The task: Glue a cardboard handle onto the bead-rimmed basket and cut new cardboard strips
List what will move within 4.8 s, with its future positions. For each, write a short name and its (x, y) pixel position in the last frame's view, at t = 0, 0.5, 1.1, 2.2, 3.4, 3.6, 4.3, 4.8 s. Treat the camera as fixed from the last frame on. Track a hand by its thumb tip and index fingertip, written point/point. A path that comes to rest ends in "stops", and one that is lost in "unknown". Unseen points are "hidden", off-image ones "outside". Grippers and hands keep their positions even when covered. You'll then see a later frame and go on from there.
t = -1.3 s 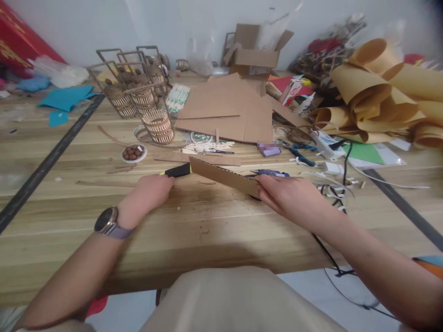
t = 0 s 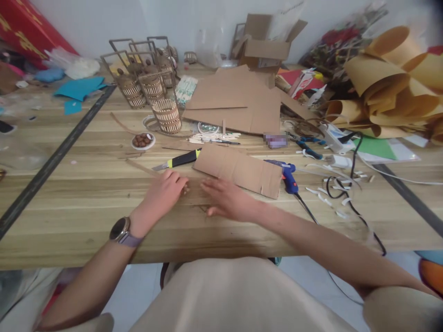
thin corrugated cardboard strip: (149, 172) (156, 173) (169, 176) (206, 149) (214, 142) (211, 146) (209, 148) (212, 149)
left hand: (181, 184)/(184, 184) (186, 190)/(190, 189) (195, 193)/(199, 192) (218, 186)/(230, 171) (226, 177)/(224, 189) (224, 174)/(219, 186) (226, 176)/(218, 187) (226, 177)/(217, 189)
right hand: (204, 210)/(199, 187) (236, 241)/(236, 211) (323, 274)/(317, 252) (230, 177)/(229, 193) (229, 174)/(225, 200) (228, 179)/(227, 186) (227, 187)/(219, 185) (227, 188)/(219, 187)

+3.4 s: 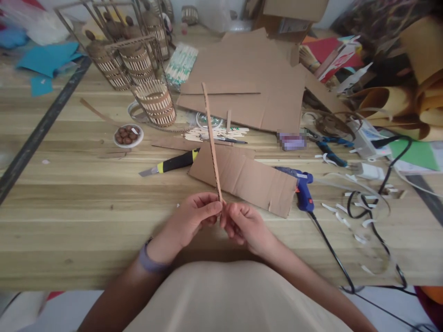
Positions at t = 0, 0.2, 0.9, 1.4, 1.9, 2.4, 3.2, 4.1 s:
thin corrugated cardboard strip: (213, 149) (208, 156) (207, 157) (211, 159) (208, 161) (207, 160) (223, 170) (233, 170)
left hand: (227, 204)/(223, 213) (224, 201)/(217, 209) (227, 203)/(216, 209) (227, 203)/(214, 212) (227, 203)/(215, 213) (227, 202)/(217, 213) (218, 208)/(219, 217) (213, 216)/(216, 219)
right hand: (231, 200)/(224, 226) (228, 203)/(228, 207) (227, 211)/(217, 209) (227, 211)/(217, 210) (225, 210)/(219, 210) (226, 210)/(222, 210) (230, 207)/(228, 215) (222, 211)/(221, 216)

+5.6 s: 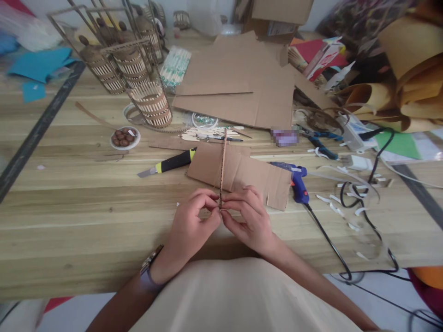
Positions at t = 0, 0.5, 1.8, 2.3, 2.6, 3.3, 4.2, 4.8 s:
left hand: (213, 208)/(216, 214) (214, 212)/(219, 218) (224, 207)/(229, 202) (225, 200)/(229, 196) (227, 203)/(231, 200) stops
right hand: (224, 208)/(222, 209) (231, 205)/(229, 211) (231, 201)/(228, 206) (224, 204)/(221, 205) (233, 200)/(228, 203) (232, 202)/(224, 203) stops

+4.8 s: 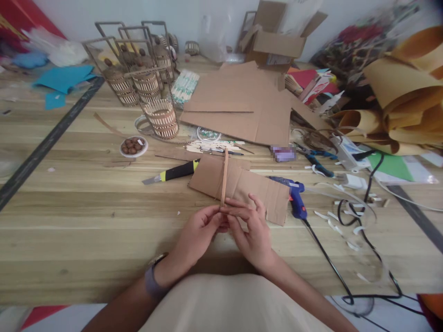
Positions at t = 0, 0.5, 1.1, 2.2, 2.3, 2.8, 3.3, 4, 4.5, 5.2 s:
thin corrugated cardboard strip: (224, 185) (226, 189) (225, 191) (229, 193) (228, 194) (229, 196) (230, 201) (226, 204) (223, 199) (222, 202)
right hand: (230, 214)/(226, 215) (234, 212)/(229, 214) (234, 211)/(229, 214) (235, 212)/(228, 213) (229, 212)/(224, 213) (233, 209)/(228, 211) (238, 208)/(233, 210) (234, 211)/(230, 212) (226, 214)/(224, 216) (227, 215)/(225, 215)

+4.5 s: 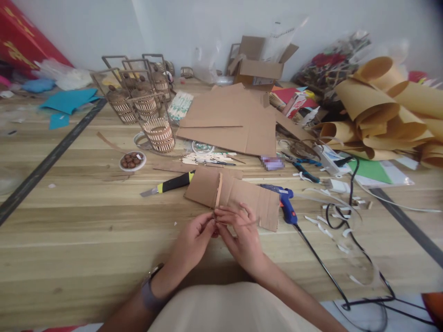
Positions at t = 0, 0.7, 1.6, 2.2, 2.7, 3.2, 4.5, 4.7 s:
black and yellow utility knife: (170, 185) (170, 185) (170, 185) (170, 185) (170, 185) (152, 166) (235, 231) (235, 231)
thin corrugated cardboard strip: (217, 207) (215, 210) (217, 215) (218, 213) (195, 207) (191, 209) (212, 213) (214, 213)
left hand: (219, 219)/(224, 218) (218, 218)/(224, 218) (219, 221)/(225, 224) (220, 220)/(222, 217) (199, 205)/(201, 203) (194, 211)/(198, 203) (216, 216)/(219, 214) (218, 218)/(221, 218)
right hand: (220, 221)/(218, 223) (221, 222)/(219, 222) (224, 220)/(219, 221) (228, 214)/(225, 213) (208, 193)/(208, 197) (154, 160)/(156, 158) (231, 231)/(216, 209) (231, 231)/(215, 210)

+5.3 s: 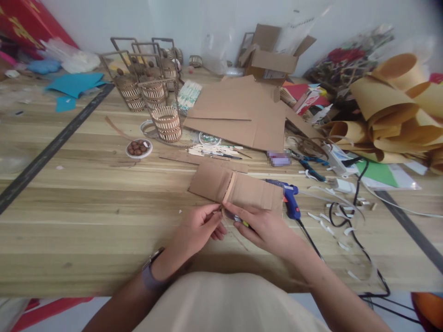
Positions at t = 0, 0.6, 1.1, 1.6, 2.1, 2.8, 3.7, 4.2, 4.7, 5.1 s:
black and yellow utility knife: (244, 222) (245, 223) (259, 246) (251, 213) (263, 218) stops
thin corrugated cardboard strip: (223, 206) (222, 205) (225, 204) (205, 198) (208, 203) (209, 213) (217, 201) (221, 204) stops
left hand: (227, 210)/(230, 219) (222, 211)/(227, 221) (224, 212)/(229, 216) (211, 194)/(211, 197) (215, 199)/(212, 199) (219, 204)/(214, 203) (220, 203)/(219, 211) (218, 211)/(223, 217) (223, 212)/(226, 216) (220, 213)/(224, 223)
right hand: (238, 222)/(222, 203) (235, 222)/(220, 201) (238, 216)/(222, 203) (234, 204)/(234, 189) (271, 161)/(289, 146) (276, 170)/(295, 155) (219, 213)/(213, 198) (225, 205)/(222, 207) (227, 206)/(222, 207) (228, 207)/(222, 210)

